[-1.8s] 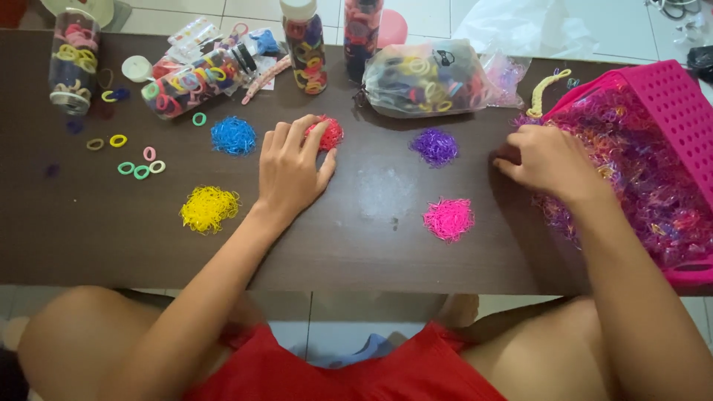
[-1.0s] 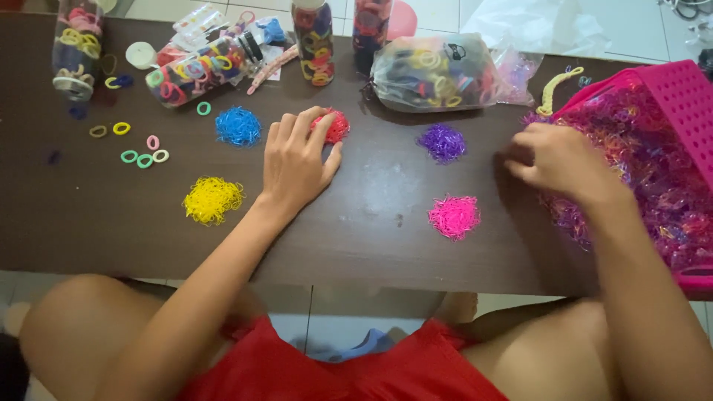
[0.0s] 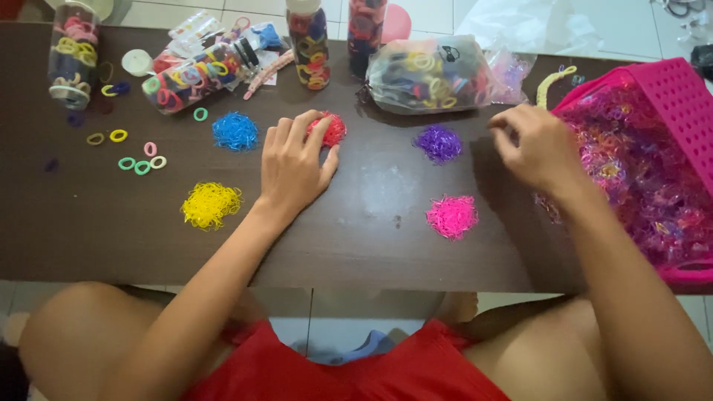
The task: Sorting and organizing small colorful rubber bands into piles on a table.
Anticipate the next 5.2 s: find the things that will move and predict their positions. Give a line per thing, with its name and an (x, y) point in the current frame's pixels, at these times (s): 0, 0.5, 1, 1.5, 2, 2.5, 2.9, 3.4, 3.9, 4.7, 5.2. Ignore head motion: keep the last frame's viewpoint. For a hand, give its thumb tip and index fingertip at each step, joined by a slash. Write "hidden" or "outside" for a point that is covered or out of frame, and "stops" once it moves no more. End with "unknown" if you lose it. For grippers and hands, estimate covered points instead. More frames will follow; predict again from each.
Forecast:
small pink rubber band: hidden hidden (505, 150) (461, 196) hidden hidden hidden hidden hidden hidden hidden
small yellow rubber band: hidden hidden hidden hidden hidden hidden hidden hidden (553, 146) (405, 210) (227, 171)
left hand: (335, 143)/(330, 119) (332, 143)/(325, 115) (332, 142)/(326, 114) (332, 142)/(327, 114) (333, 141)/(326, 114) (331, 141)/(326, 115) (333, 145)/(328, 117) (333, 148)/(327, 121) (332, 147)/(327, 118) (398, 215)/(402, 204) (221, 173)/(219, 168)
right hand: (497, 133)/(497, 129) (546, 145)/(545, 134) (513, 154)/(528, 146) (472, 200)/(464, 195) (555, 156)/(551, 148) (547, 176)/(541, 161) (546, 171)/(542, 160) (559, 163)/(559, 158) (562, 150)/(562, 142) (412, 210)/(409, 211) (451, 186)/(449, 165)

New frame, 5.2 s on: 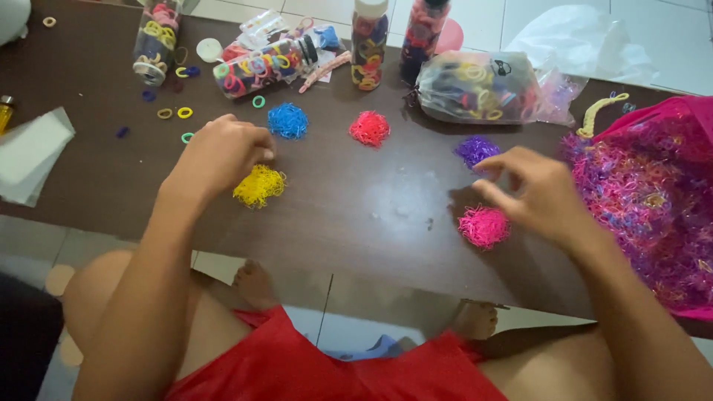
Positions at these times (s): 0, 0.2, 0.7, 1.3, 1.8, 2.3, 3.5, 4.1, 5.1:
small blue rubber band: hidden hidden hidden hidden hidden (476, 170) (441, 184) (439, 187) (283, 115)
small red rubber band: hidden hidden hidden hidden hidden hidden (442, 184) (441, 187) (451, 174)
left hand: (265, 158)/(263, 154) (271, 165)/(272, 163) (330, 187)/(303, 175) (358, 238)/(344, 217) (357, 238)/(345, 216) (430, 190)/(433, 170) (433, 181)/(436, 181) (434, 194)/(442, 178) (278, 116)/(278, 115)
right hand: (482, 188)/(481, 167) (562, 147)/(558, 141) (590, 171)/(580, 164) (568, 190)/(568, 181) (587, 175)/(588, 175) (483, 174)/(478, 170) (444, 192)/(443, 194) (440, 189)/(440, 187) (454, 179)/(464, 161)

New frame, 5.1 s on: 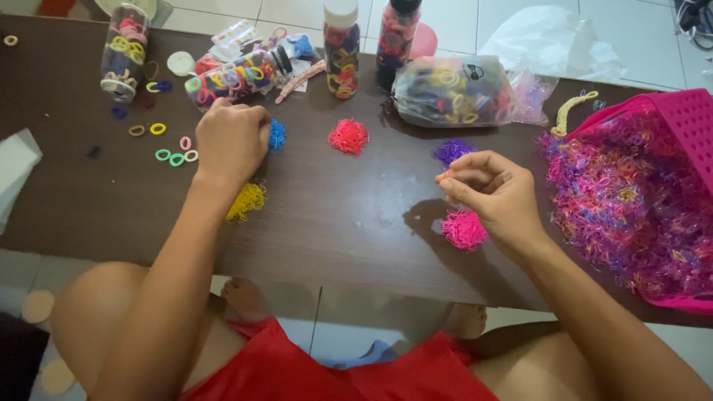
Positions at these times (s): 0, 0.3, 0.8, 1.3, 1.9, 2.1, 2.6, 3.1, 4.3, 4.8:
small red rubber band: (439, 179) (442, 179) (425, 202) (423, 201) (391, 209) (391, 209) hidden hidden hidden hidden
small purple rubber band: hidden hidden hidden hidden hidden hidden hidden hidden (533, 165) (469, 150)
left hand: (263, 125)/(264, 124) (264, 127)/(264, 121) (422, 201)/(421, 191) (419, 203)/(420, 193) (386, 195)/(385, 187) (386, 195)/(387, 187) (375, 167)/(370, 164) (345, 128)/(341, 123) (407, 200)/(404, 192) (406, 202)/(400, 193)
right hand: (442, 185)/(451, 167) (441, 186)/(455, 169) (431, 201)/(438, 188) (433, 198)/(436, 186) (449, 184)/(453, 173) (460, 179)/(468, 167) (507, 156)/(507, 141) (570, 154)/(568, 154) (540, 175)/(546, 166) (475, 157)/(477, 148)

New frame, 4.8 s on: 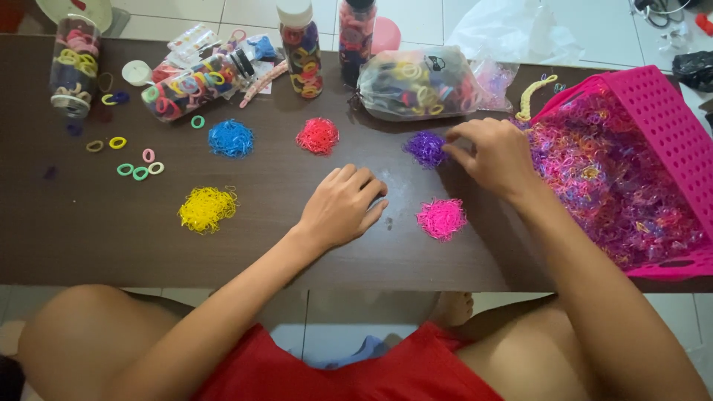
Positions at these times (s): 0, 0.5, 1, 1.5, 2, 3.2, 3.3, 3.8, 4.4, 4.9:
right hand: (450, 149)/(451, 140) (528, 158)/(523, 147) (529, 167)/(525, 160) (497, 165)/(494, 156) (496, 166)/(485, 157) (529, 153)/(532, 153) (545, 154)/(548, 153) (533, 184)/(525, 175) (527, 169)/(521, 162) (521, 164)/(518, 153)

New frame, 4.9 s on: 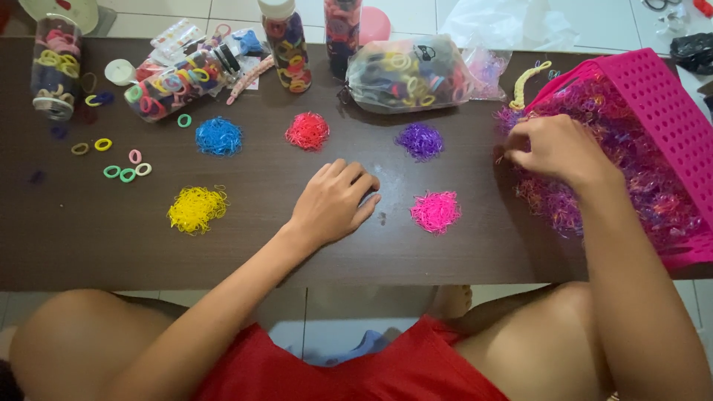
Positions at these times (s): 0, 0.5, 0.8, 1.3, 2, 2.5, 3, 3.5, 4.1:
small blue rubber band: hidden hidden hidden hidden hidden hidden (496, 159) (418, 203) (409, 211)
left hand: (376, 193)/(372, 186) (376, 194)/(371, 186) (375, 194)/(370, 186) (375, 194)/(372, 186) (375, 193)/(372, 187) (376, 194)/(371, 187) (376, 194)/(371, 187) (413, 207)/(409, 192) (402, 200)/(399, 200)
right hand: (517, 157)/(513, 147) (522, 156)/(516, 143) (527, 192)/(521, 179) (516, 186)/(511, 186) (512, 161)/(501, 147) (523, 156)/(516, 145) (511, 164)/(508, 157) (428, 198)/(444, 193) (420, 196)/(433, 198)

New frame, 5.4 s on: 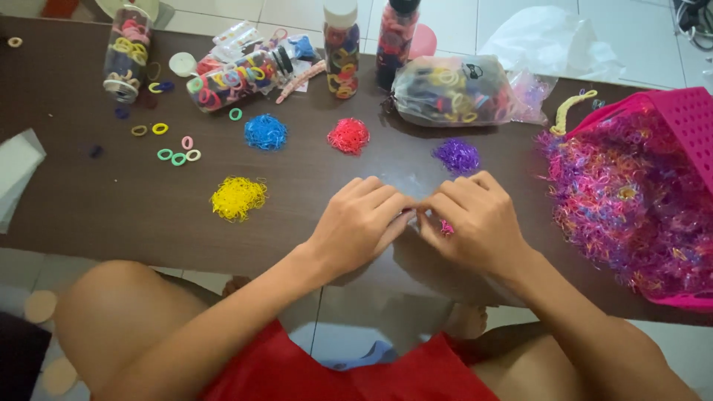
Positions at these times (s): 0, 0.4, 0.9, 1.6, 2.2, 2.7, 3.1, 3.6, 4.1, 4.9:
small red rubber band: hidden hidden hidden (546, 170) (442, 197) (354, 129) hidden hidden hidden hidden
left hand: (411, 211)/(413, 203) (328, 142)/(330, 148) (275, 131)/(271, 129) (396, 191)/(402, 178) (438, 201)/(438, 189) (349, 128)/(354, 123) (368, 135)/(376, 123) (410, 194)/(415, 177) stops
right hand: (422, 209)/(425, 210) (468, 178)/(472, 163) (558, 176)/(553, 164) (556, 175)/(558, 168) (446, 199)/(454, 196) (556, 173)/(549, 161) (539, 173)/(547, 162) (584, 163)/(591, 167) (567, 195)/(563, 182) (541, 172)/(538, 163)

